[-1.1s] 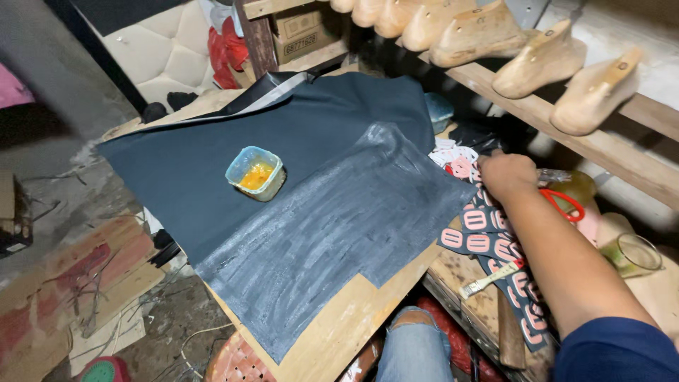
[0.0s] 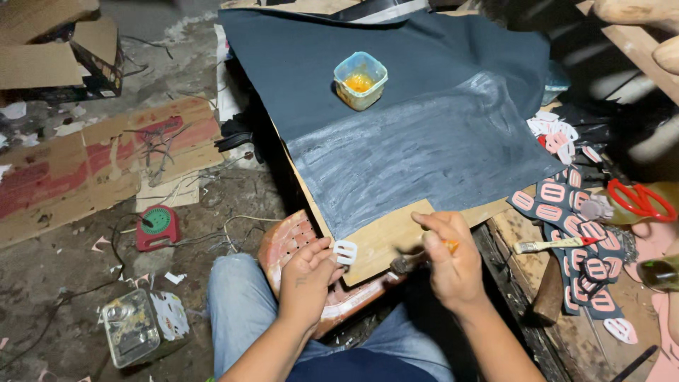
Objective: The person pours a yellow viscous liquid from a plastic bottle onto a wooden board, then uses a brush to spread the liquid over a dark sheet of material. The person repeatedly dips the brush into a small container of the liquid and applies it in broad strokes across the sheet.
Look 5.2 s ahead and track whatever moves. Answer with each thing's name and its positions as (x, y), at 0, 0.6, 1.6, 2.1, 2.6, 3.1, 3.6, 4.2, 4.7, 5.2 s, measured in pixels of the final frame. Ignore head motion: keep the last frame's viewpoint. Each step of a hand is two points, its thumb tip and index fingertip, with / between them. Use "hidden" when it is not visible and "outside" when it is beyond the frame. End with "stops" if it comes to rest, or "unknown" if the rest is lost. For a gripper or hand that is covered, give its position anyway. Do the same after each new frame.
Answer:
small blue plastic glue container: (361, 81) (361, 81) (361, 81) (360, 78) (415, 80) (467, 197) stops
orange-handled glue brush: (426, 256) (411, 250) (386, 272) (386, 97) (441, 91) (497, 216) (487, 190) (514, 189) (421, 259) (409, 265)
white slotted buckle-shaped cutout: (345, 251) (345, 240) (346, 249) (328, 252) (322, 260) (343, 267) (344, 270) (346, 264) (353, 256) (354, 256)
left hand: (332, 257)/(332, 242) (337, 250)/(339, 241) (336, 255)/(343, 250) (318, 257)/(323, 251) (312, 265)/(316, 259) (329, 275)/(334, 268) (331, 276)/(336, 270) (334, 270)/(340, 266) (341, 264)/(347, 257) (342, 264)/(348, 258)
right hand: (426, 236)/(414, 222) (422, 253)/(414, 240) (390, 285)/(387, 276) (366, 111)/(389, 69) (407, 104)/(450, 68) (460, 219)/(515, 184) (482, 194)/(486, 185) (516, 193)/(512, 182) (418, 264)/(426, 253) (403, 275)/(410, 263)

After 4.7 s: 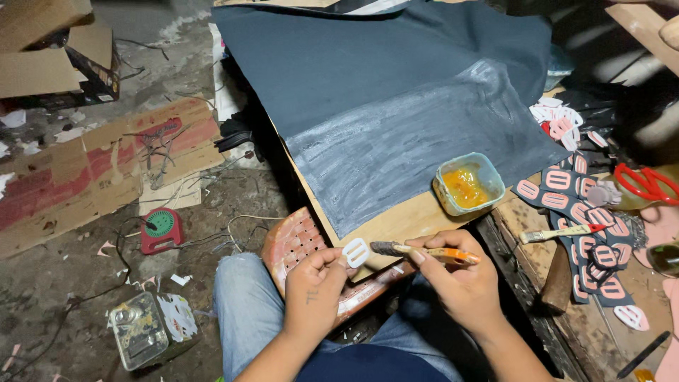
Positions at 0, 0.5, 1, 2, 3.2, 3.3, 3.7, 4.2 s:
orange-handled glue brush: (424, 253) (413, 259) (392, 281) (387, 283) (565, 124) (562, 118) (577, 110) (443, 214)
bunch of white and pink cutouts: hidden hidden hidden hidden hidden hidden (565, 130) (425, 214)
left hand: (344, 261)/(349, 253) (345, 261)/(351, 254) (341, 263)/(345, 256) (335, 258)/(341, 255) (323, 261)/(320, 249) (314, 261)/(309, 250) (309, 259)/(303, 248) (338, 269)/(338, 255)
right hand: (422, 258)/(430, 246) (407, 270)/(413, 258) (391, 294)/(395, 283) (385, 289)/(388, 282) (557, 136)/(577, 115) (558, 133)/(571, 106) (559, 134)/(577, 102) (432, 229)/(432, 191)

